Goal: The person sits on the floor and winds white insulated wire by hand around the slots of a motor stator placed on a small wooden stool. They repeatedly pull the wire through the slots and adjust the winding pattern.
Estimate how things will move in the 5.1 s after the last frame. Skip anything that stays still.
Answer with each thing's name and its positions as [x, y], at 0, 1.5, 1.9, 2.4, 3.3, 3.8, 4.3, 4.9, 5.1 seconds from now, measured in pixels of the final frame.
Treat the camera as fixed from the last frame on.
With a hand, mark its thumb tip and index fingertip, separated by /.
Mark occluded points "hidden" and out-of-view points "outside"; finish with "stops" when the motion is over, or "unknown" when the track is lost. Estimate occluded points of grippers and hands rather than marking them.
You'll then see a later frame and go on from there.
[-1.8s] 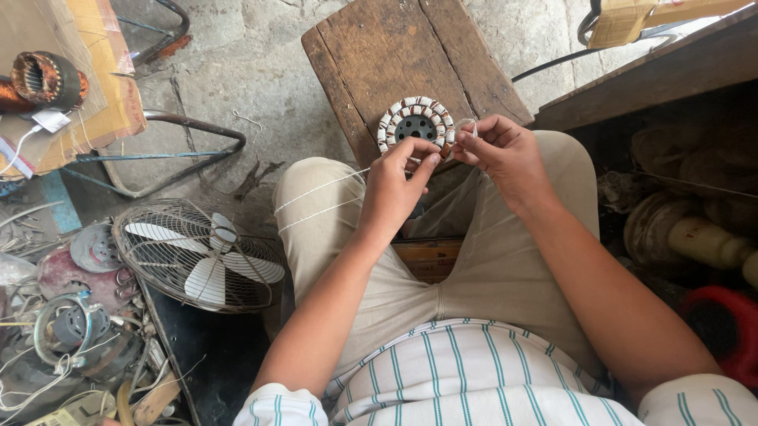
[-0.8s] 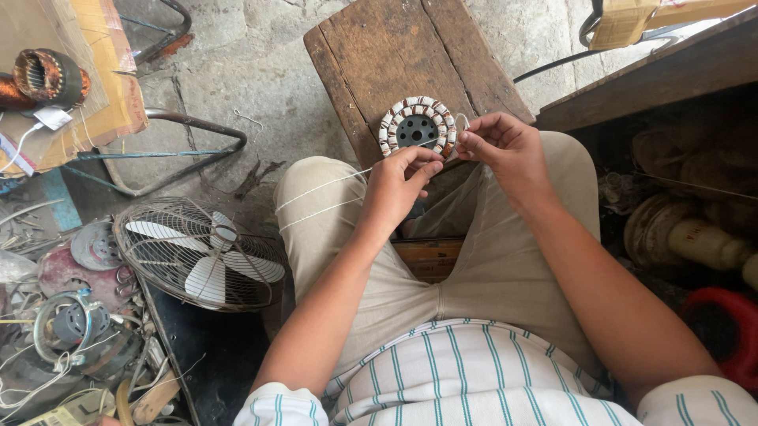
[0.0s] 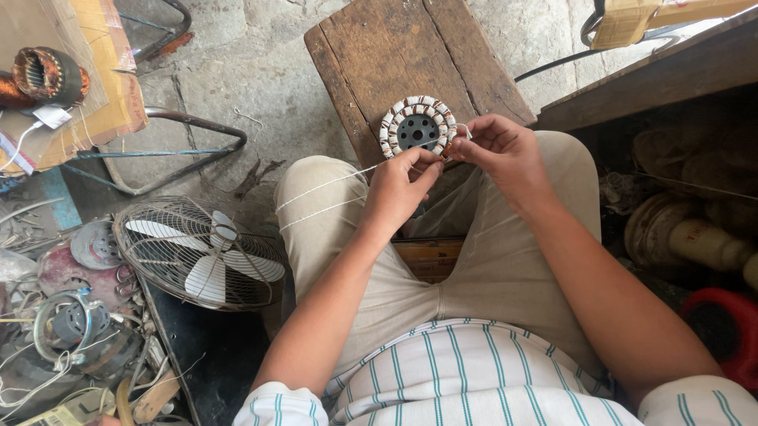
left hand: [441, 166]/[440, 163] [423, 173]/[420, 158] [423, 171]/[417, 160] [419, 172]/[415, 161] [415, 165]/[419, 160] [417, 178]/[415, 153] [418, 162]/[421, 144] [428, 157]/[433, 143] [433, 152]/[431, 143]
right hand: [462, 143]/[462, 134] [440, 171]/[437, 164] [439, 169]/[436, 163] [438, 163]/[433, 152] [438, 169]/[429, 158] [431, 158]/[431, 146] [432, 165]/[436, 148] [431, 173]/[435, 176] [433, 168]/[430, 177]

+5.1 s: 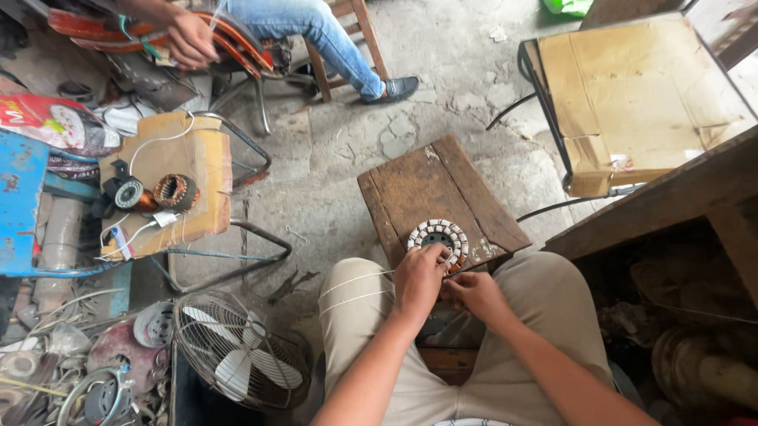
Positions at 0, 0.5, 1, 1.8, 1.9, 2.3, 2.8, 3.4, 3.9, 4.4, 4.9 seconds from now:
white winding cord: [381, 273] [383, 266] [386, 264] [386, 263] [386, 263] [388, 262] stops
right hand: [447, 281]/[445, 290] [447, 278]/[450, 286] [447, 272]/[449, 276] [444, 275]/[445, 279] [443, 275]/[446, 279] [447, 270]/[446, 273] [445, 271]/[442, 276] [447, 269]/[444, 279] [450, 269]/[451, 276] [451, 284]/[452, 294] [467, 318]/[473, 326]

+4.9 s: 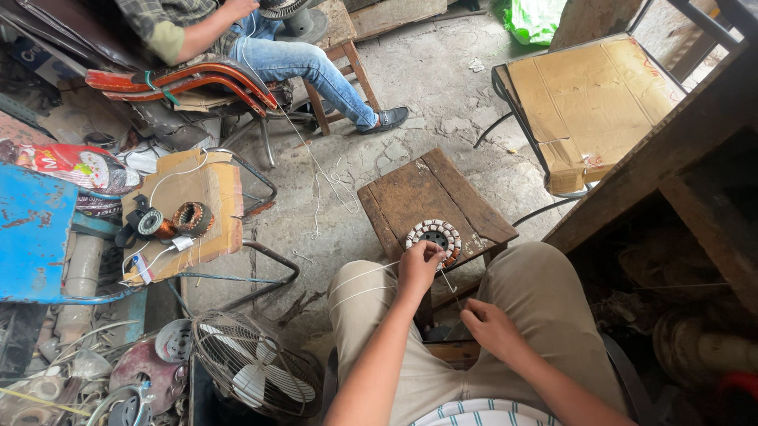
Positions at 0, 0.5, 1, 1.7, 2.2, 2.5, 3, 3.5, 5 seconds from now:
white winding cord: [391, 264] [450, 272] [487, 303] [498, 324] [477, 316] [487, 308] [504, 302] [528, 344] [475, 375]
left hand: [444, 252]/[439, 250] [440, 248]/[443, 229] [438, 252]/[447, 241] [443, 241]/[438, 242] [437, 258]/[440, 247] [438, 259]/[443, 249] [455, 279]/[457, 260] [497, 344]/[468, 282] [437, 273]/[434, 262]
right hand: [466, 313]/[473, 321] [502, 348]/[507, 355] outside outside unknown

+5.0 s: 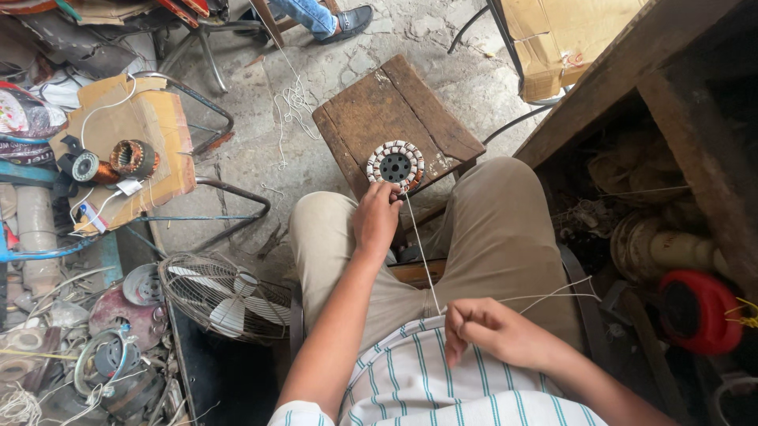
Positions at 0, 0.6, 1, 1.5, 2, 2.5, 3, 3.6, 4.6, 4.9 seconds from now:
white winding cord: [435, 298] [427, 288] [449, 281] [441, 284] [433, 279] [437, 274] [440, 281] [444, 282] [449, 272] [453, 281]
left hand: [400, 203]/[397, 192] [397, 199]/[394, 190] [406, 250]/[417, 251] [405, 292]/[417, 257] [419, 225]/[426, 216] [421, 222]/[416, 219] [420, 226]/[411, 224] [412, 219]/[403, 219] [401, 207]/[405, 209] [404, 214]/[406, 215]
right hand: [459, 329]/[467, 338] [464, 352]/[473, 360] [503, 340]/[509, 347] [508, 262]/[516, 257] [431, 234]/[432, 245] [439, 227]/[441, 235] [450, 225]/[450, 231] [454, 215]/[457, 218] [450, 206]/[460, 219] [454, 197]/[456, 213]

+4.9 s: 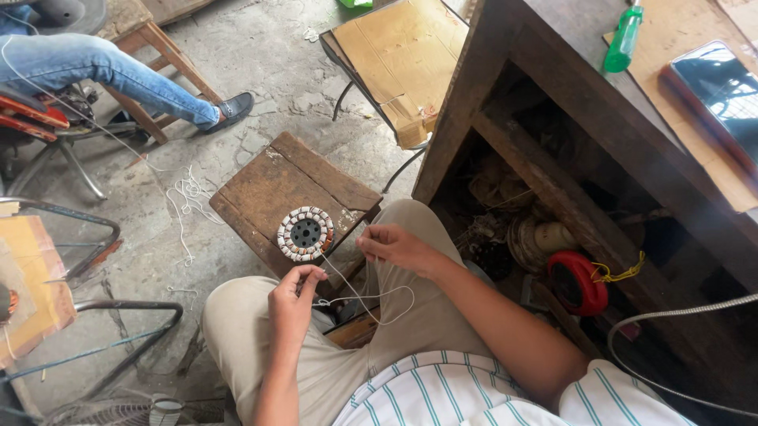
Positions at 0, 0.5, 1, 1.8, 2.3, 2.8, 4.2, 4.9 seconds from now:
white winding cord: [381, 322] [373, 320] [370, 317] [372, 321] [373, 322] [372, 323] [366, 321] [363, 324]
left hand: [319, 270]/[321, 271] [303, 261]/[312, 262] [303, 261]/[311, 264] [294, 258]/[303, 257] [304, 255]/[312, 257] [317, 262]/[321, 257] [303, 263]/[298, 260] [301, 263]/[295, 264]
right hand: [360, 242]/[366, 256] [358, 240]/[359, 250] [362, 233]/[361, 241] [380, 217]/[380, 229] [360, 282]/[373, 290] [359, 242]/[355, 250] [343, 275]/[343, 278] [340, 280]/[346, 284]

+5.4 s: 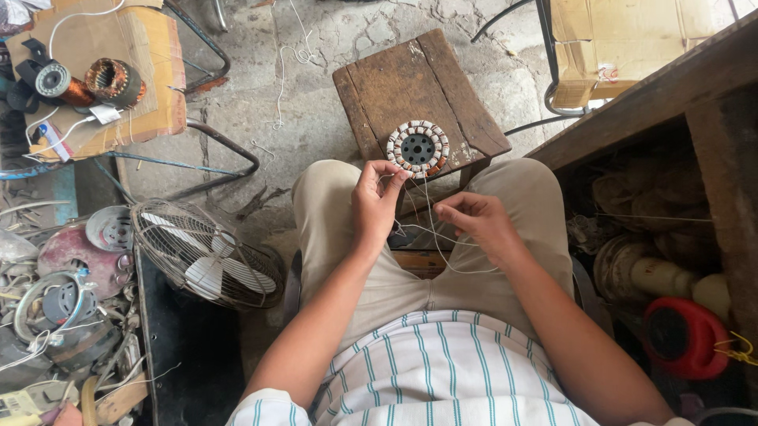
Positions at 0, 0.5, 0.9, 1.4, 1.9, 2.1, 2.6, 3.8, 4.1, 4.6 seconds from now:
left hand: [407, 171]/[399, 170] [408, 171]/[400, 172] [410, 172]/[401, 174] [394, 166]/[389, 168] [416, 177]/[408, 178] [435, 191]/[425, 190] [407, 175]/[421, 181] [423, 186]/[423, 179] [424, 187]/[420, 177] [428, 189]/[424, 182]
right hand: [443, 210]/[440, 212] [450, 201]/[449, 201] [450, 201]/[448, 204] [413, 222]/[414, 227] [437, 198]/[433, 185] [438, 203]/[436, 186] [462, 189]/[457, 177] [478, 184]/[480, 178] [481, 174]/[481, 168] [479, 174]/[480, 167]

